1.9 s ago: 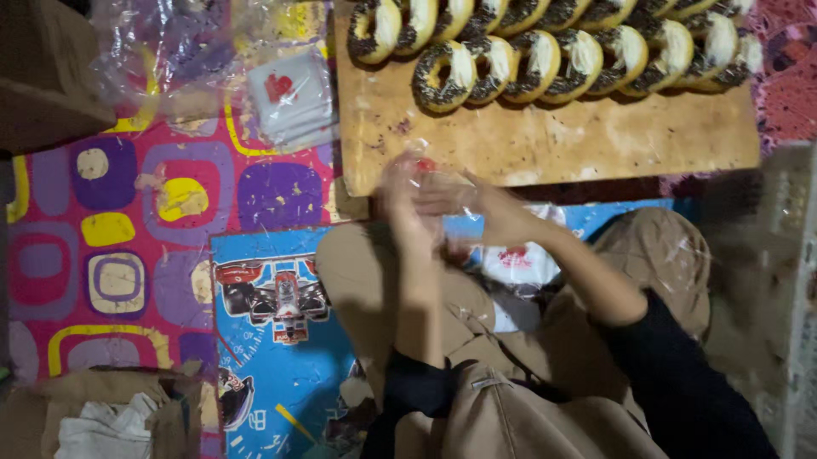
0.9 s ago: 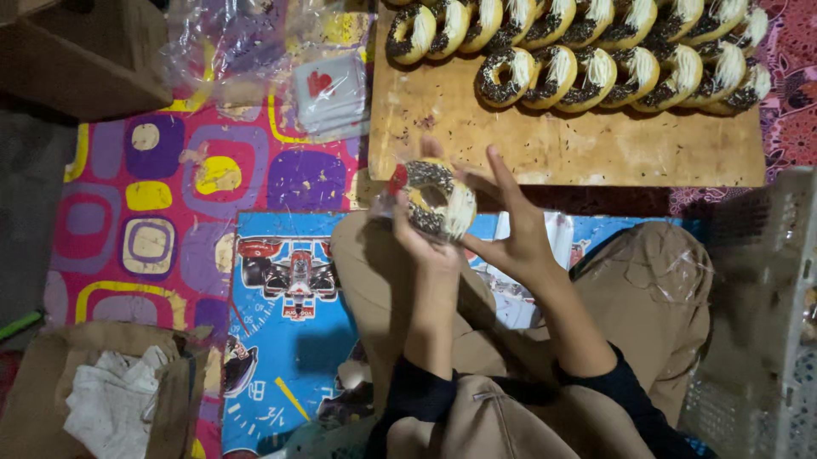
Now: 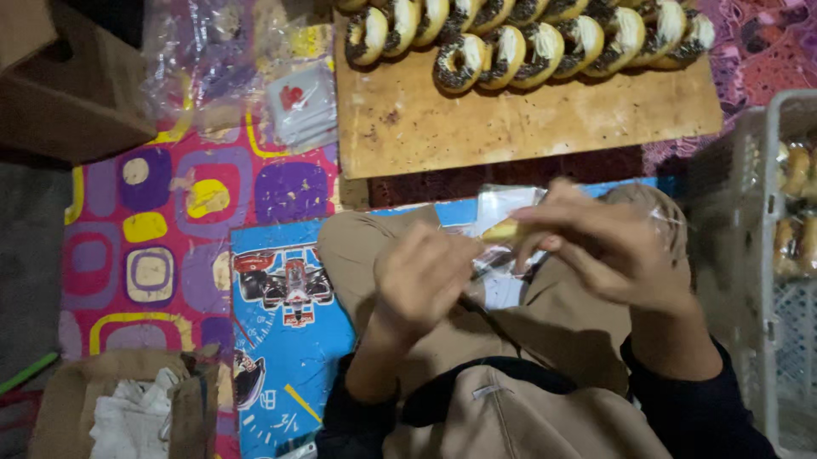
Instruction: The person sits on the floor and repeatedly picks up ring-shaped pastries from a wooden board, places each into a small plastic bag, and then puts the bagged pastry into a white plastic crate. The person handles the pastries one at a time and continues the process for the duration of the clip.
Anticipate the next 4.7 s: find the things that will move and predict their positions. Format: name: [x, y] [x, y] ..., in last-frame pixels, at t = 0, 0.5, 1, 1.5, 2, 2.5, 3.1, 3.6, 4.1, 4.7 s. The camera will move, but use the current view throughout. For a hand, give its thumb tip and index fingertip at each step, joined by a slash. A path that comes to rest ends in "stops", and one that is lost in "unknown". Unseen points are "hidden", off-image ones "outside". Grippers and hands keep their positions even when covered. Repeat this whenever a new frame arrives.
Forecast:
sprinkled ring pastry: [502, 232] [432, 250] [396, 256] [458, 205] stops
sprinkled ring pastry: [460, 62] [460, 62] [460, 62] [460, 62] [460, 62] [471, 71] [405, 189] [538, 280] [488, 268] [402, 234]
small clear bag with red logo: [498, 237] [432, 250] [396, 256] [458, 205] stops
small clear bag with red logo: hidden [513, 235] [513, 235] [513, 235] [580, 193] [354, 176] [396, 192] [538, 283] [490, 271] [402, 234]
left hand: [479, 257]/[471, 247] [417, 271]/[415, 259] [373, 268]/[368, 268] [437, 213]/[433, 205] [573, 249]/[582, 226] [326, 177]/[343, 160] [402, 197]/[412, 179] [495, 255]/[495, 237] [473, 284]/[478, 271] [372, 249]/[361, 251]
right hand: [515, 250]/[498, 208] [580, 190]/[572, 167] [427, 253]/[433, 259] [523, 222]/[524, 214] [544, 217]/[566, 183] [478, 103]/[479, 32] [429, 227]/[431, 159] [539, 241]/[517, 187] [549, 243]/[549, 226] [433, 240]/[440, 242]

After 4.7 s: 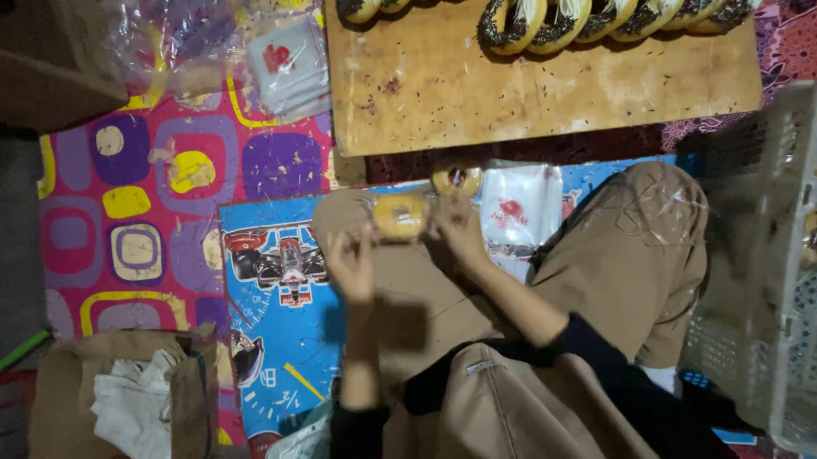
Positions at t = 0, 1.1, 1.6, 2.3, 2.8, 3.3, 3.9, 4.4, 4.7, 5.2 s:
sprinkled ring pastry: [400, 217] [455, 184] [455, 184] [455, 184] [455, 184] [455, 184] [455, 184] [455, 184] [455, 184] hidden
sprinkled ring pastry: [511, 23] [511, 23] [499, 28] [435, 173] [539, 301] [499, 247] [462, 255] [417, 263] [399, 241] [455, 185]
small clear bag with red logo: [400, 217] [455, 184] [455, 184] [455, 184] [455, 184] [455, 184] [455, 184] [455, 184] [455, 184] hidden
small clear bag with red logo: [518, 207] [605, 175] [366, 145] [424, 173] [539, 303] [501, 246] [462, 255] [417, 260] [399, 241] [455, 185]
left hand: [368, 232]/[356, 235] [571, 214]/[543, 175] [331, 145]/[352, 135] [427, 176]/[423, 146] [502, 236]/[500, 226] [477, 285]/[478, 273] [450, 284]/[442, 293] [368, 211]/[377, 214] [372, 245]/[367, 255] [435, 189]/[428, 188]
right hand: [433, 220]/[440, 222] [558, 186]/[564, 151] [500, 76]/outside [464, 216]/[487, 129] [542, 258]/[506, 207] [541, 239]/[535, 233] [484, 290]/[472, 287] [492, 233]/[474, 196] [430, 230]/[438, 233] [526, 201]/[526, 187]

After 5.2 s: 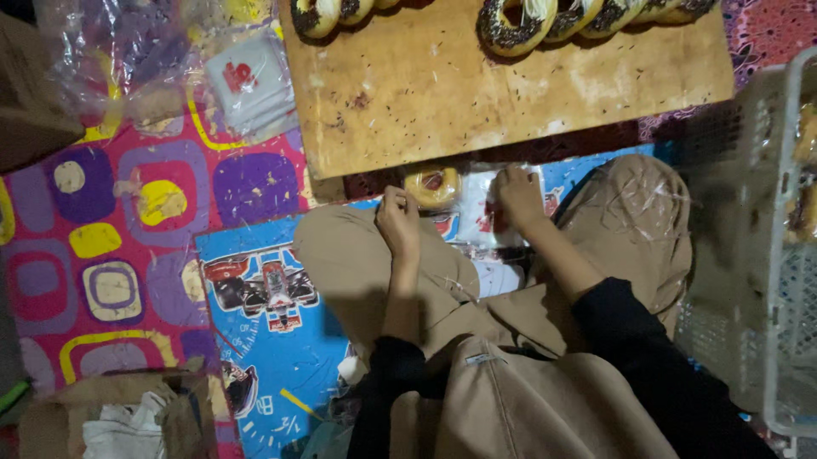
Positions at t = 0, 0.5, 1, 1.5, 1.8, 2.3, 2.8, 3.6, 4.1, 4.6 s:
sprinkled ring pastry: [516, 22] [516, 22] [516, 22] [459, 104] [423, 194] [435, 211] [556, 303] [413, 283] [383, 312] [379, 262]
small clear bag with red logo: [495, 207] [507, 181] [482, 173] [354, 168] [409, 192] [435, 214] [550, 298] [412, 276] [383, 303] [379, 264]
left hand: [411, 190]/[404, 190] [512, 185]/[499, 170] [467, 159]/[462, 132] [308, 173]/[325, 149] [374, 199]/[375, 150] [459, 226]/[456, 162] [519, 260]/[511, 245] [352, 230]/[357, 230] [331, 273]/[339, 276] [359, 278]/[354, 288]
right hand: [506, 191]/[505, 176] [524, 210]/[519, 202] [496, 231]/[479, 175] [474, 133]/[480, 38] [430, 235]/[467, 143] [499, 246]/[532, 164] [580, 249]/[569, 192] [461, 228]/[461, 212] [385, 272]/[391, 270] [418, 263]/[435, 258]

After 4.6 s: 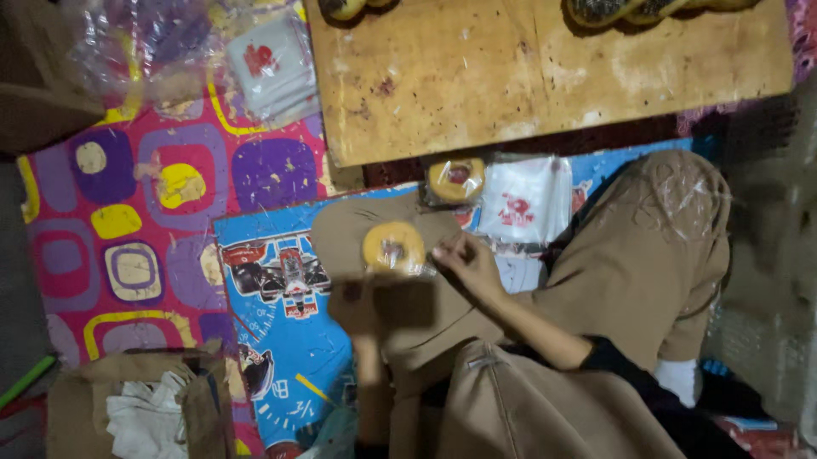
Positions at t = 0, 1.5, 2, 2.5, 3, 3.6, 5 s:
sprinkled ring pastry: hidden [778, 309] [763, 243] outside stops
sprinkled ring pastry: [456, 177] [815, 285] [788, 248] outside stops
sprinkled ring pastry: [393, 249] outside outside outside stops
sprinkled ring pastry: [600, 8] [600, 8] [600, 8] [600, 8] [600, 8] [600, 8] [465, 142]
small clear bag with red logo: hidden [778, 309] [763, 243] outside stops
small clear bag with red logo: [456, 180] [814, 285] [786, 248] outside stops
small clear bag with red logo: [393, 251] outside outside outside stops
small clear bag with red logo: [523, 201] [523, 201] [523, 201] [523, 201] [523, 180] [505, 110] [467, 146]
left hand: [373, 265]/[368, 274] [727, 373]/[756, 244] [530, 224]/[512, 188] [527, 231]/[498, 194] [525, 207]/[490, 184] [481, 96]/[478, 75] [472, 158]/[478, 97]
right hand: [432, 252]/[450, 246] [719, 336]/[800, 288] [766, 242]/outside [521, 175]/[525, 152] [517, 178]/[522, 172] [539, 166]/[515, 118] [511, 194]/[562, 104]

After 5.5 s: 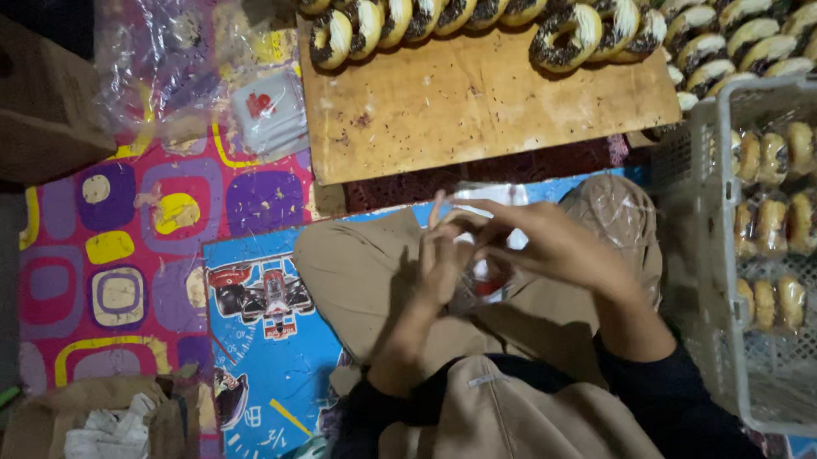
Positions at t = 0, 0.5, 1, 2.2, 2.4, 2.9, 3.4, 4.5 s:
sprinkled ring pastry: [485, 270] [486, 227] [412, 275] [428, 202] stops
sprinkled ring pastry: [566, 37] [566, 37] [566, 37] [566, 37] [566, 37] [566, 37] [566, 37] [504, 133]
small clear bag with red logo: [485, 273] [486, 229] [412, 272] [428, 202] stops
small clear bag with red logo: hidden hidden [489, 214] [489, 214] [489, 214] [492, 213] [561, 136] [427, 112]
left hand: [459, 230]/[462, 216] [471, 263]/[463, 252] [367, 237]/[370, 238] [465, 208]/[456, 194] [459, 218]/[455, 204] [469, 245]/[459, 230] [559, 216]/[568, 192] [393, 138]/[411, 120]
right hand: [492, 262]/[468, 204] [481, 284]/[483, 265] [467, 254]/[457, 223] [486, 232]/[484, 214] [485, 223]/[486, 207] [481, 230]/[484, 224] [548, 222]/[541, 193] [511, 151]/[534, 77]

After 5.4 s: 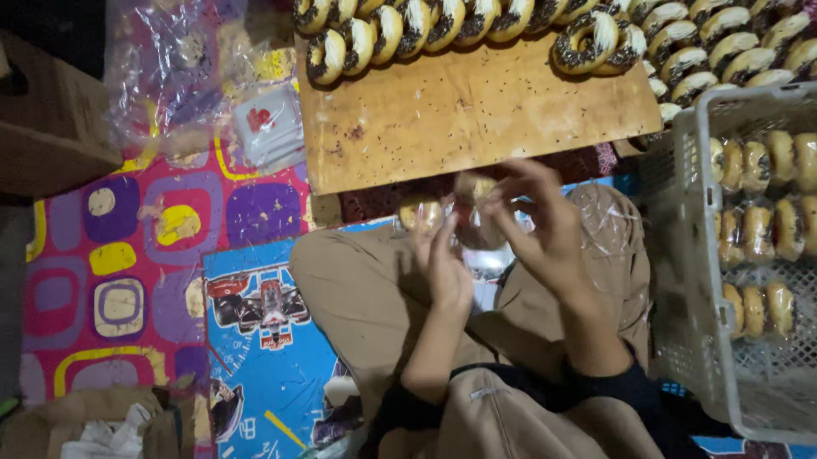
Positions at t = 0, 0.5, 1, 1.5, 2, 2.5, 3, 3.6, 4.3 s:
sprinkled ring pastry: [479, 210] [505, 210] [460, 219] [402, 265] [387, 271] [430, 209] [426, 199] hidden hidden
sprinkled ring pastry: [586, 43] [586, 43] [586, 43] [586, 43] [586, 43] [586, 43] [586, 43] [477, 146] [437, 209]
small clear bag with red logo: [476, 214] [506, 209] [465, 212] [401, 262] [387, 271] [430, 209] [426, 199] hidden hidden
small clear bag with red logo: [481, 230] [481, 230] [481, 230] [481, 230] [481, 230] [481, 230] [479, 171] [412, 171] [408, 203]
left hand: [446, 221]/[421, 205] [492, 256]/[487, 250] [472, 246]/[456, 244] [367, 218]/[374, 217] [371, 284]/[364, 291] [450, 222]/[425, 200] [457, 162]/[458, 147] [380, 164]/[396, 150] [420, 234]/[433, 159]
right hand: [480, 220]/[488, 168] [514, 249]/[512, 229] [496, 273]/[487, 258] [462, 256]/[447, 218] [440, 262]/[446, 261] [484, 240]/[486, 238] [508, 215]/[486, 169] [477, 199]/[510, 109] [465, 250]/[514, 159]

